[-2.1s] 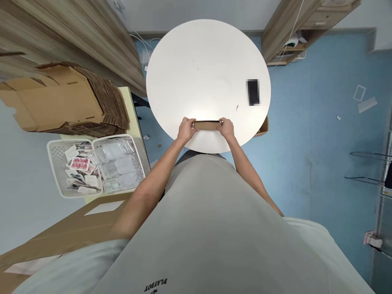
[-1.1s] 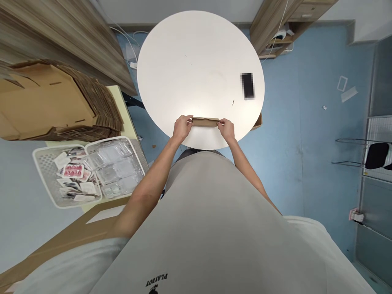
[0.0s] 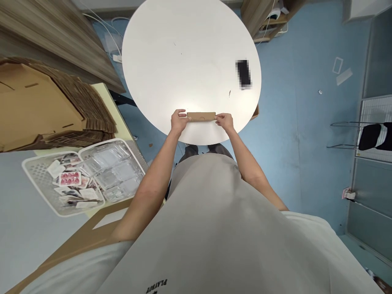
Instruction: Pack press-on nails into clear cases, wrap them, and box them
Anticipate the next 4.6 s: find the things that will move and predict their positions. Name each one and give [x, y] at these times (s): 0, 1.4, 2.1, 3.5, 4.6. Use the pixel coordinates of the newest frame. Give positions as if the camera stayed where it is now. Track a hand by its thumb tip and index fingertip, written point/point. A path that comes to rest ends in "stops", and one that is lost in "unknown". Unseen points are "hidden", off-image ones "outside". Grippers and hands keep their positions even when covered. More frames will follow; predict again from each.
small brown cardboard box: [202, 117] [241, 103] [274, 119] [253, 107] [257, 102]
left hand: [190, 119]/[186, 111] [240, 105]/[229, 107] [268, 119]/[264, 114] [254, 116]/[254, 112] [259, 116]/[258, 116]
right hand: [215, 117]/[214, 118] [246, 79]/[241, 74] [292, 116]/[283, 117] [254, 111]/[255, 109] [258, 112]/[257, 112]

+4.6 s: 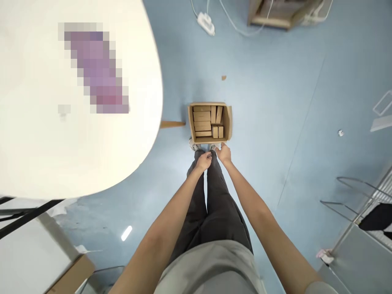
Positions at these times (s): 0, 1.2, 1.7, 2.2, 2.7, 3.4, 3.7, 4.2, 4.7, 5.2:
left hand: [214, 157]/[215, 154] outside unknown
right hand: [216, 148]/[217, 146] outside unknown

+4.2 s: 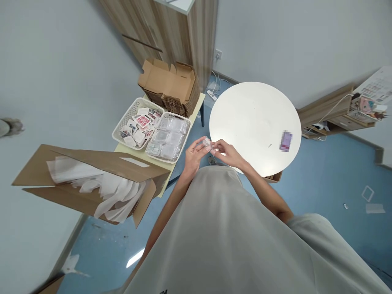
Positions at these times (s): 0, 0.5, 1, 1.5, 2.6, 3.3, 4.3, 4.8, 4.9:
clear hinged plastic case: [208, 145] [212, 149] [224, 144] [222, 144] [212, 136] [193, 147] [223, 129] [224, 131] [221, 132]
left hand: [210, 147]/[206, 138] [215, 153]/[211, 143] [221, 153]/[217, 135] [216, 155]/[216, 142] [221, 151]/[209, 132] [194, 138]/[198, 138] [192, 142]/[193, 143] [189, 146]/[192, 147] [189, 149]/[192, 149]
right hand: [209, 152]/[215, 149] [216, 157]/[212, 150] [238, 136]/[232, 141] [227, 130]/[227, 137] [208, 128]/[211, 141] [193, 147]/[193, 151] [225, 129]/[226, 131] [228, 127]/[229, 131] [221, 124]/[222, 127]

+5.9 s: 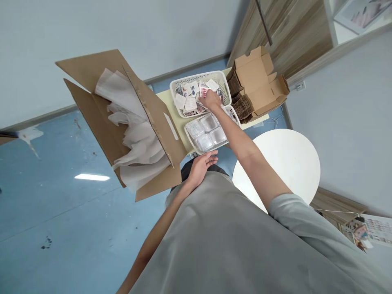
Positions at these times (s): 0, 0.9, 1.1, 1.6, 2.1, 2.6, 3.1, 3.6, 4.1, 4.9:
card of pink-red press-on nails: [205, 92] [225, 119] [247, 154] [277, 204] [284, 210] [282, 207] [289, 219] [279, 214] [277, 211] [273, 218]
left hand: [210, 153]/[215, 154] [215, 152]/[216, 146] [233, 159]/[230, 149] [275, 198]/[268, 189] [283, 205]/[275, 194] [283, 214]/[274, 206] [284, 227]/[283, 216] [276, 214]/[266, 205] [274, 218]/[266, 205] [274, 221]/[265, 204]
right hand: [199, 99]/[204, 96] [215, 122]/[223, 120] [242, 160]/[245, 154] [289, 218]/[275, 207] [298, 227]/[288, 215] [281, 217]/[280, 211] [284, 223]/[286, 215] [288, 224]/[276, 217] [284, 219]/[278, 209] [279, 231]/[268, 219]

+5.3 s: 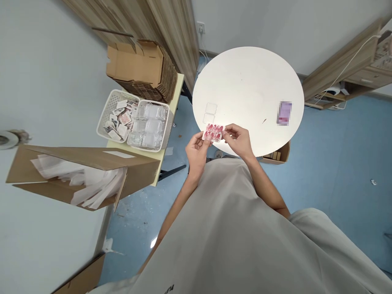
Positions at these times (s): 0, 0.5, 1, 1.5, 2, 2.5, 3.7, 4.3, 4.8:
card of pink-red press-on nails: [214, 132] [217, 135] [217, 138] [218, 135] [220, 135] [218, 130] [221, 124] [222, 127] [221, 127]
left hand: [211, 134]/[208, 133] [209, 131]/[208, 135] [211, 133]/[208, 136] [212, 129]/[210, 133] [213, 132]/[210, 135] [212, 123]/[212, 126] [222, 122]/[216, 120] [218, 120]/[219, 124] [218, 126]/[214, 125]
right hand: [218, 131]/[222, 134] [222, 133]/[228, 136] [222, 136]/[226, 137] [226, 134]/[227, 134] [227, 134]/[229, 135] [224, 128]/[227, 133] [217, 129]/[222, 127] [223, 128]/[226, 128] [227, 120]/[230, 125]

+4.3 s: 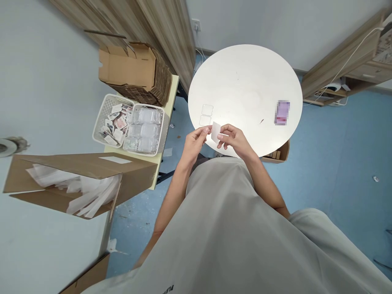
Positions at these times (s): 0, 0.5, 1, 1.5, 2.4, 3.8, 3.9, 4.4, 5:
clear hinged plastic case: [206, 114] [206, 114] [206, 114] [206, 114] [206, 114] [206, 114] [206, 115] [205, 119] [212, 121]
card of pink-red press-on nails: [216, 132] [215, 132] [214, 128] [213, 134] [214, 129] [206, 123] [206, 123] [206, 128] [213, 125]
left hand: [211, 126]/[213, 129] [211, 132]/[209, 130] [217, 132]/[212, 129] [209, 128]/[209, 134] [219, 133]/[214, 132] [199, 120]/[201, 115] [200, 119]/[202, 115] [204, 124]/[203, 121] [210, 118]/[208, 123]
right hand: [215, 135]/[220, 133] [221, 125]/[224, 129] [210, 137]/[218, 133] [217, 136]/[218, 138] [209, 131]/[210, 135] [211, 120]/[212, 121] [212, 119]/[213, 119] [209, 122]/[211, 120] [213, 122]/[217, 120]

